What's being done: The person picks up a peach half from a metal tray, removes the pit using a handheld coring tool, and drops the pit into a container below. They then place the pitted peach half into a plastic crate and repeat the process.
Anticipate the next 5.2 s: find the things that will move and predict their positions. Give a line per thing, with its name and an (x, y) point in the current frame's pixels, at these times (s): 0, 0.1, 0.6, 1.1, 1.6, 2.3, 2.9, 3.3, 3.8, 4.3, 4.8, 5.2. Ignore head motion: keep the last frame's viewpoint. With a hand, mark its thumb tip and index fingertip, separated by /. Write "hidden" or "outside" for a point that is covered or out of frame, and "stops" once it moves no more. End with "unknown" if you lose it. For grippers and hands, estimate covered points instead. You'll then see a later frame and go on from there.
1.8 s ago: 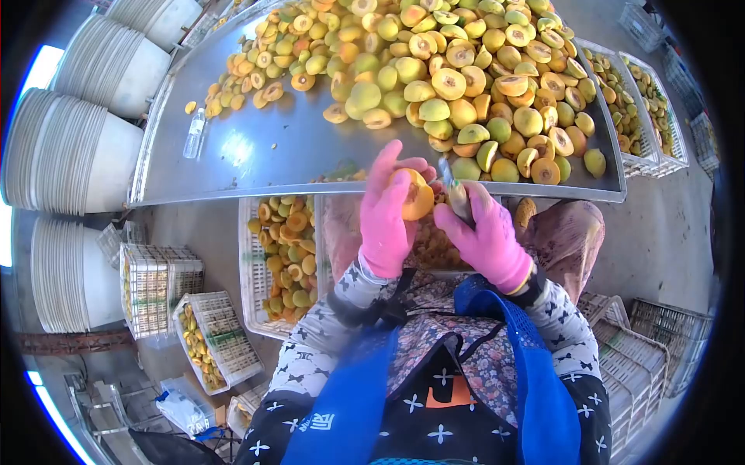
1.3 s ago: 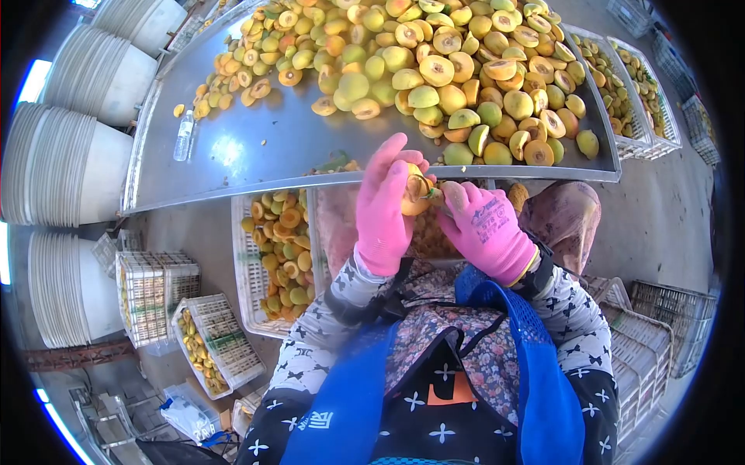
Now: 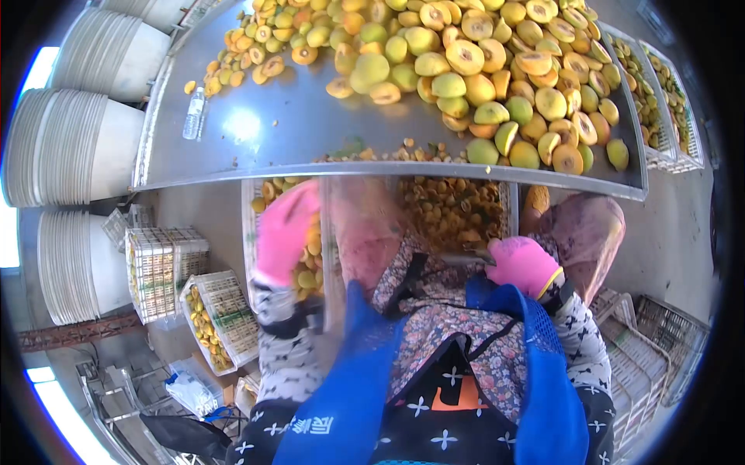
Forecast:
metal coring tool: (468, 257) (476, 242) (490, 213) (475, 188) (470, 188) (456, 194) (472, 173) (464, 190) (455, 201) (457, 206) (459, 215) (462, 218)
yellow peach half: (385, 93) (385, 93) (400, 101) (437, 162) (444, 173) (445, 184) (441, 182) (438, 180) (447, 190) (443, 184) (452, 185) (458, 185)
left hand: (314, 196)/(313, 183) (289, 188)/(285, 174) (405, 97)/(386, 95) (414, 137)/(439, 131) (410, 146)/(447, 134) (442, 157)/(444, 148) (457, 182)/(460, 150) (431, 161)/(441, 138) (437, 158)/(443, 150) (426, 147)/(448, 152) (439, 141)/(461, 170) (447, 149)/(461, 170)
right hand: (482, 265)/(491, 254) (481, 258)/(493, 248) (494, 232)/(507, 222) (470, 217)/(482, 184) (466, 212)/(478, 181) (461, 220)/(470, 203) (459, 212)/(467, 190) (472, 207)/(480, 180) (458, 226)/(466, 205) (446, 239)/(454, 228) (447, 248)/(448, 242) (453, 248)/(454, 246)

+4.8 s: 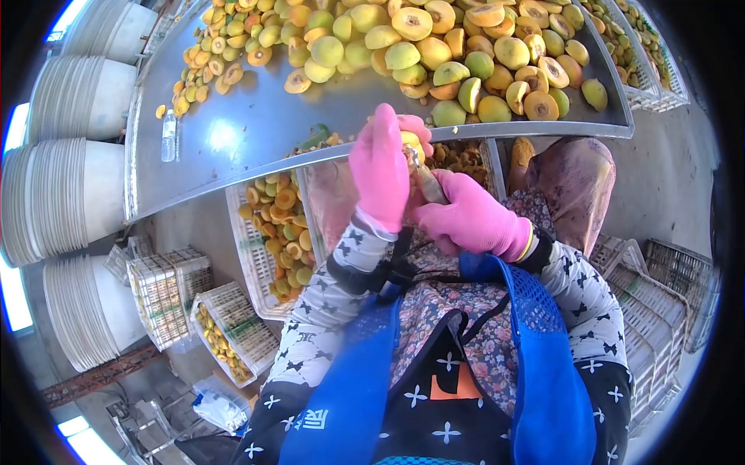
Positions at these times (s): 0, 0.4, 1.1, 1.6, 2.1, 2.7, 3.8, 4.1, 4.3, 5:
metal coring tool: (426, 180) (431, 183) (427, 181) (424, 199) (440, 217) (467, 157) (407, 163) (408, 161) (401, 164) (408, 173)
yellow peach half: (411, 150) (420, 150) (412, 159) (412, 176) hidden hidden hidden hidden hidden hidden
large yellow peach half: (319, 69) (319, 69) (319, 69) (319, 69) (319, 69) (316, 58) (378, 148) (368, 140) (372, 154) (379, 161)
left hand: (387, 108)/(419, 133) (399, 114)/(422, 134) (381, 128)/(412, 135) (393, 131)/(427, 155) (294, 178)/(301, 170) (322, 64)/(313, 41) (358, 131)/(370, 116) (318, 127)/(353, 100) (323, 133)/(359, 109) (362, 137)/(379, 119)
right hand: (419, 216)/(420, 210) (427, 216)/(430, 214) (425, 213)/(426, 210) (420, 228)/(428, 224) (451, 238)/(457, 227) (470, 184)/(473, 162) (411, 188)/(409, 160) (410, 184)/(416, 161) (415, 185)/(420, 164) (416, 199)/(417, 178)

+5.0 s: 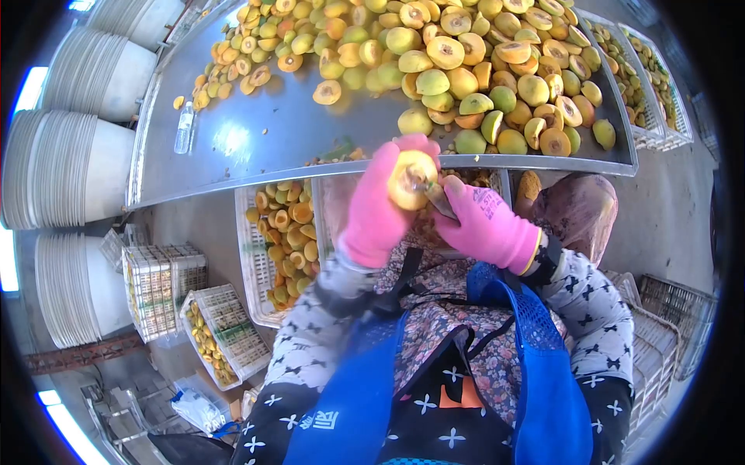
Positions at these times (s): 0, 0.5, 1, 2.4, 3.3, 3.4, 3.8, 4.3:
metal coring tool: (434, 193) (429, 201) (428, 207) (430, 226) (430, 203) (421, 208) (426, 200) (419, 202)
large yellow peach half: (412, 179) (410, 188) (418, 184) (423, 199) (405, 170) (411, 177) (407, 187) (408, 189)
left hand: (402, 154)/(416, 139) (421, 168)/(425, 153) (416, 160)/(427, 151) (434, 163)/(440, 180) (412, 158)/(424, 157) (409, 155)/(419, 155) (403, 166)/(418, 156) (412, 175)/(417, 158)
right hand: (439, 219)/(442, 199) (437, 224)/(440, 202) (424, 232)/(434, 215) (425, 247)/(429, 234) (425, 234)/(426, 226) (419, 239)/(420, 230) (436, 226)/(441, 203) (426, 227)/(427, 207)

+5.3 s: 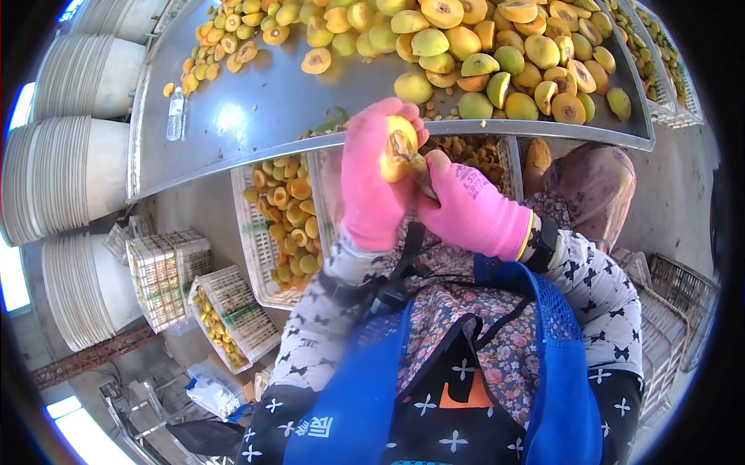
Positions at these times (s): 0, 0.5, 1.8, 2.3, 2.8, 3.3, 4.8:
metal coring tool: (419, 170) (418, 167) (427, 163) (425, 167) (404, 179) (390, 197) (492, 148)
large yellow peach half: (398, 149) (393, 152) (398, 160) (399, 152) (383, 154) (374, 174) hidden
large yellow-green peach half: (413, 87) (413, 87) (413, 87) (413, 87) (413, 87) (413, 87) (370, 91)
left hand: (373, 123)/(398, 106) (378, 131)/(387, 110) (387, 149)/(397, 118) (388, 138)/(384, 115) (379, 135)/(383, 120) (351, 151)/(375, 147) (347, 75)/(373, 63)
right hand: (425, 195)/(433, 174) (429, 194)/(434, 176) (437, 181)/(442, 159) (430, 193)/(440, 170) (404, 205)/(410, 185) (389, 219)/(395, 209) (489, 175)/(501, 152)

